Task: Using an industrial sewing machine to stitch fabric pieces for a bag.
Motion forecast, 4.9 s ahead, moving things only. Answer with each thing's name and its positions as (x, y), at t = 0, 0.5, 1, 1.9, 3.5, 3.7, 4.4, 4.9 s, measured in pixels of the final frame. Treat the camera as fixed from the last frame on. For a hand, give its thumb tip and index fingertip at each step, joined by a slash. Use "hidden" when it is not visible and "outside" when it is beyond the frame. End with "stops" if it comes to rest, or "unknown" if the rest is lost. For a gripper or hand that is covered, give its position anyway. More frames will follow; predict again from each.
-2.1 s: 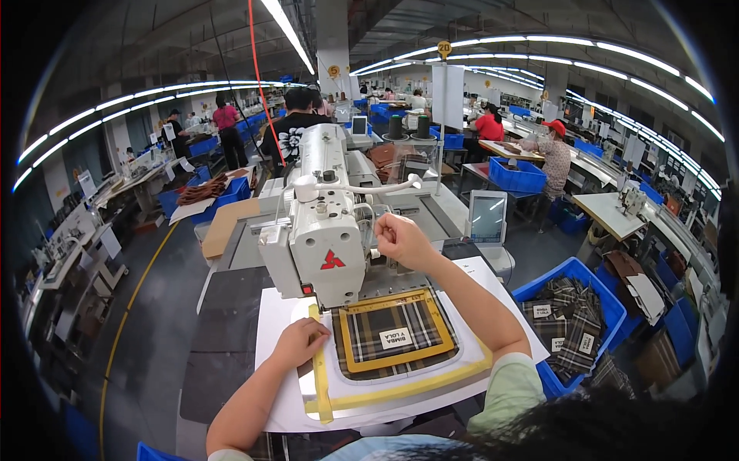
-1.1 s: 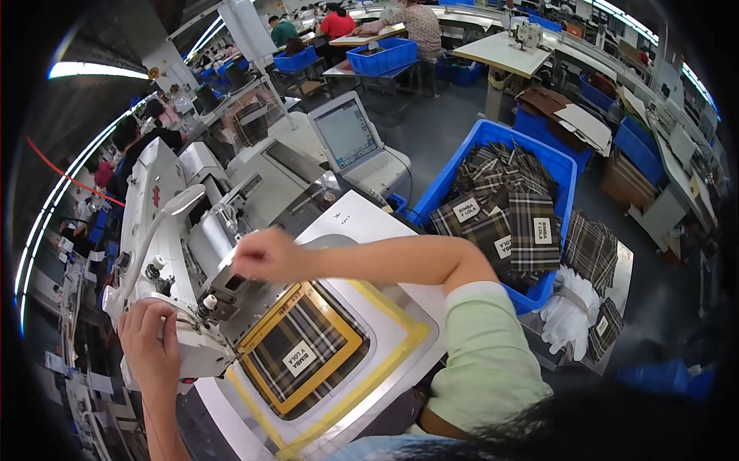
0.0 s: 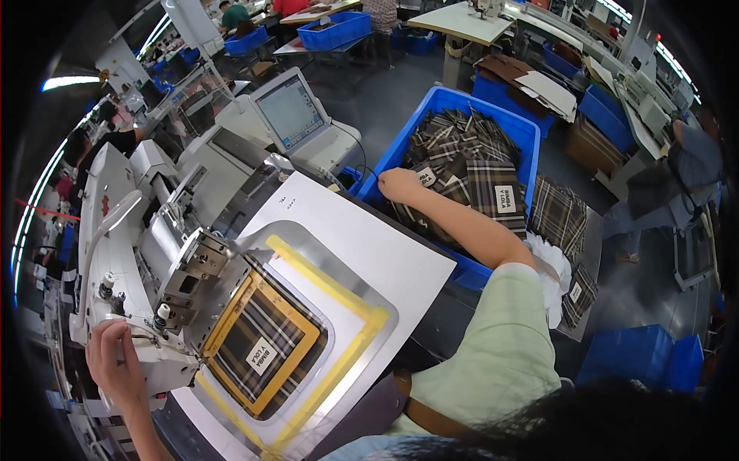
red and black thread snips on a cord: hidden hidden (343, 218) (276, 324) hidden hidden hidden hidden
dark sewing thread: (132, 330) (136, 324) (129, 317) (126, 317) (160, 308) (177, 306) (200, 340) (226, 379)
left hand: (121, 330)/(119, 327) (126, 324)/(122, 325) (126, 322)/(122, 324) (124, 325)/(121, 318) (231, 413)/(230, 407) (289, 428)/(291, 420) (275, 416)/(273, 410) (230, 402)/(224, 400)
right hand: (380, 185)/(388, 186) (376, 178)/(385, 178) (293, 112)/(295, 133) (300, 305)/(287, 301) (160, 297)/(171, 294) (180, 307)/(179, 300) (199, 344)/(202, 339) (225, 366)/(217, 355)

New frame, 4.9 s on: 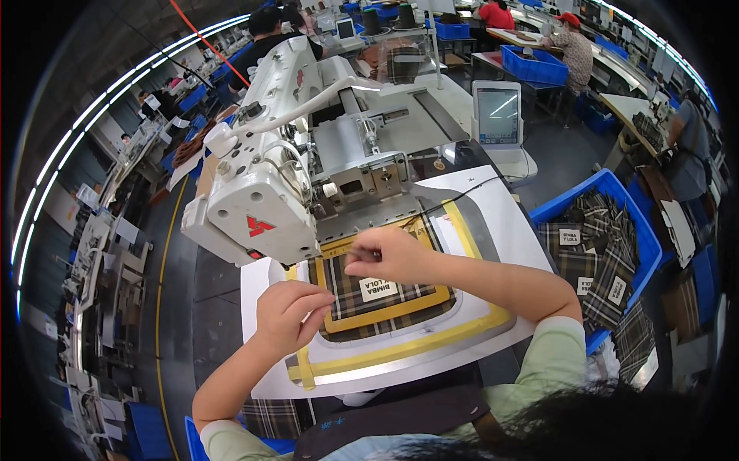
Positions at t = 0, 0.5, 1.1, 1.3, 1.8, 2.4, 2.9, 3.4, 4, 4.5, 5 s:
red and black thread snips on a cord: hidden hidden (461, 247) (457, 223) (400, 283) (434, 237) (436, 253) stops
dark sewing thread: (341, 282) (316, 217) (371, 267) (376, 252) (371, 260) (305, 238) (307, 184) (330, 161) (315, 196) (320, 192) (311, 201)
left hand: (325, 303)/(327, 298) (333, 311)/(335, 304) (364, 278)/(362, 269) (367, 257)/(366, 256) (362, 262)/(361, 264) (298, 235)/(298, 234) (290, 136)/(289, 130) (333, 150)/(332, 145) (303, 219)/(299, 198) (312, 202)/(310, 190) (300, 208)/(297, 205)
right hand: (348, 271)/(345, 258) (319, 217)/(324, 217) (431, 255)/(433, 261) (464, 198)/(440, 226) (390, 254)/(386, 290) (421, 241)/(426, 237) (314, 197)/(307, 190) (314, 196)/(312, 188) (332, 185)/(328, 183) (331, 192)/(330, 189) (323, 201)/(320, 196)

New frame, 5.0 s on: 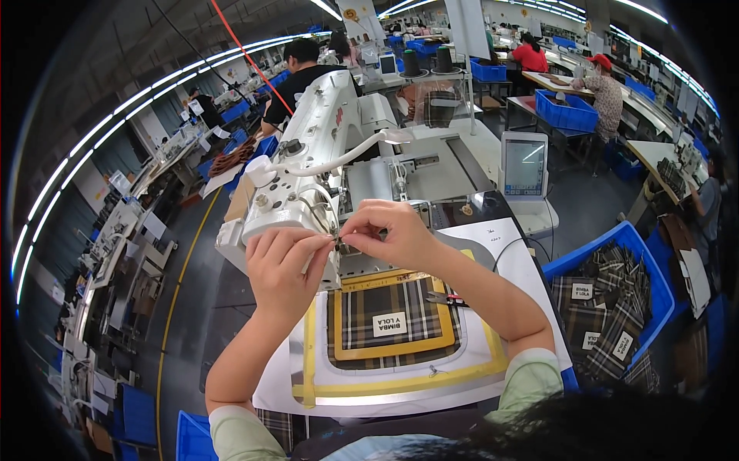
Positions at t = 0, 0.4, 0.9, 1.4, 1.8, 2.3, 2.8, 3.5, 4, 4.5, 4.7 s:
dark sewing thread: (337, 239) (336, 241) (341, 194) (336, 196) (336, 197) (333, 201) (331, 197) (314, 261) (338, 298) (338, 227) (336, 230)
left hand: (326, 243)/(324, 241) (328, 244)/(326, 241) (317, 223)/(316, 212) (316, 223)/(316, 212) (317, 224)/(318, 212) (324, 222)/(320, 208) (322, 208)/(322, 206) (320, 280)/(316, 279) (327, 301)/(332, 300) (352, 278)/(361, 276) (348, 272)/(359, 264)
right hand: (348, 240)/(346, 235) (345, 242)/(344, 237) (352, 195)/(351, 190) (345, 197)/(343, 192) (344, 200)/(342, 195) (341, 207)/(338, 198) (337, 206)/(334, 197) (344, 262)/(325, 256) (351, 298)/(344, 289) (347, 228)/(344, 225) (345, 231)/(343, 227)

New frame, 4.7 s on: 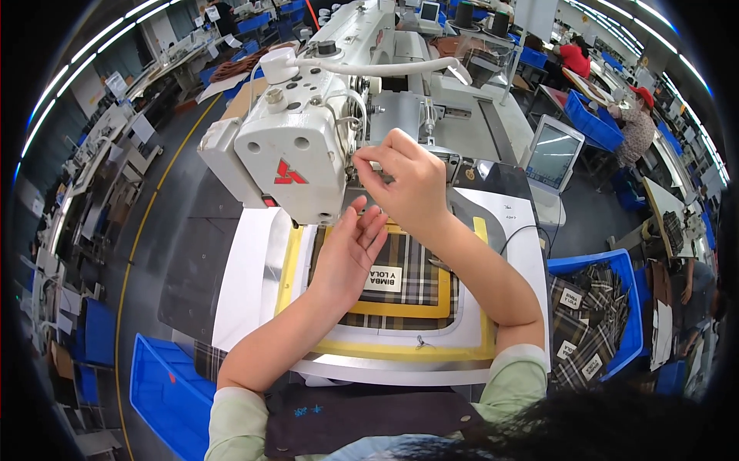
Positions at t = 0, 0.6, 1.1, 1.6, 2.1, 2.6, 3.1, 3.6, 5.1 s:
dark sewing thread: (353, 158) (347, 164) (344, 165) (346, 165) (338, 261) (337, 280) (322, 246) (342, 203) (342, 249)
left hand: (351, 209)/(364, 203) (347, 179)/(359, 177) (346, 175)/(356, 175) (351, 172)/(358, 171) (356, 265)/(354, 268) (336, 283)/(333, 287) (327, 368)/(329, 366) (337, 290)/(343, 288) (331, 254)/(342, 244)
right hand: (363, 162)/(363, 156) (357, 165)/(361, 161) (352, 167)/(357, 162) (354, 166)/(358, 161) (362, 249)/(351, 243) (351, 289)/(352, 281) (348, 268)/(340, 252) (340, 193)/(339, 198) (347, 255)/(344, 256)

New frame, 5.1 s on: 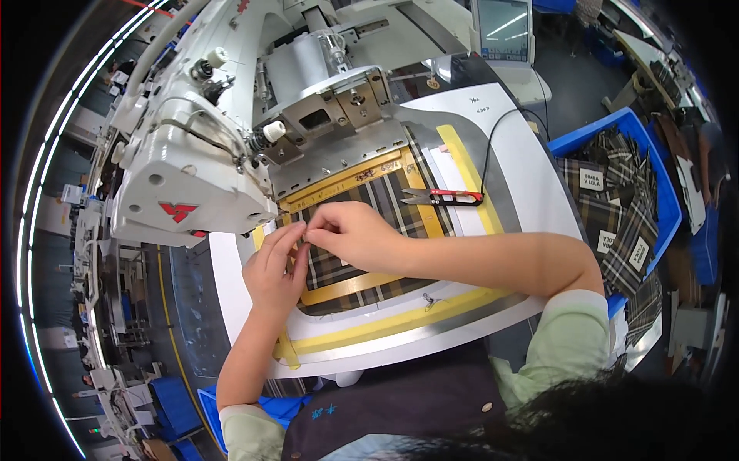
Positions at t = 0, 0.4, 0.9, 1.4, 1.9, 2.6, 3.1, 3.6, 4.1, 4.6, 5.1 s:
dark sewing thread: (305, 232) (304, 268) (306, 250) (295, 203) (297, 213) (297, 210) (294, 205) (301, 200) stops
left hand: (299, 242)/(301, 228) (317, 282)/(309, 281) (301, 255)/(304, 249) (197, 194)/(201, 184) (174, 159)/(175, 146) (204, 122)/(201, 113) (271, 206)/(274, 198) (292, 205)/(292, 191) stops
right hand: (312, 235)/(311, 237) (315, 277)/(289, 271) (316, 253)/(309, 250) (303, 204)/(304, 200) (304, 211)/(309, 209) (311, 210)/(314, 204) (304, 205)/(308, 201) (306, 201)/(316, 197) (307, 200)/(315, 194) (308, 199)/(318, 195) (302, 199)/(311, 193)

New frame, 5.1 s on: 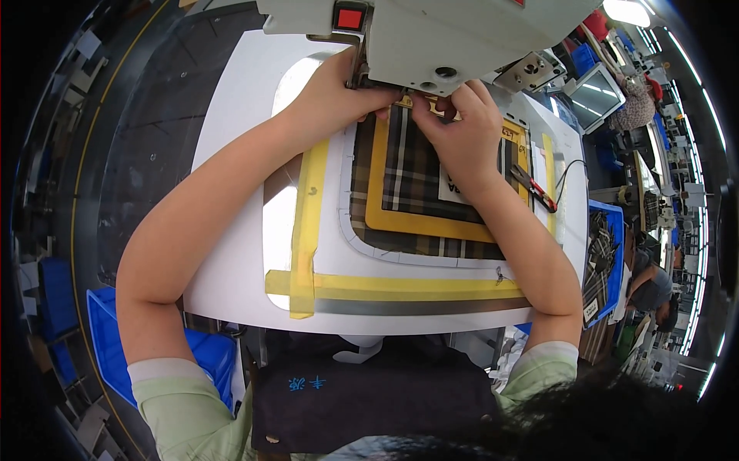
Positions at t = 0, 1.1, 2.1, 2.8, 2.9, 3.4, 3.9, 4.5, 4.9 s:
dark sewing thread: (410, 96) (415, 96) (411, 94) (408, 94) (410, 94) (444, 92) (407, 98) (391, 93) (407, 86)
left hand: (395, 95)/(389, 81) (399, 98)/(391, 85) (402, 97)/(395, 81) (397, 94)/(385, 71) (398, 95)/(384, 69) (393, 102)/(376, 77) (385, 100)/(376, 73) (376, 94)/(372, 75) (375, 95)/(369, 77)
right hand: (414, 98)/(436, 99) (419, 97)/(433, 92) (417, 97)/(429, 87) (416, 98)/(433, 91) (418, 99)/(433, 91) (456, 79)/(451, 74) (409, 98)/(405, 90) (396, 94)/(397, 91) (410, 87)/(413, 87)

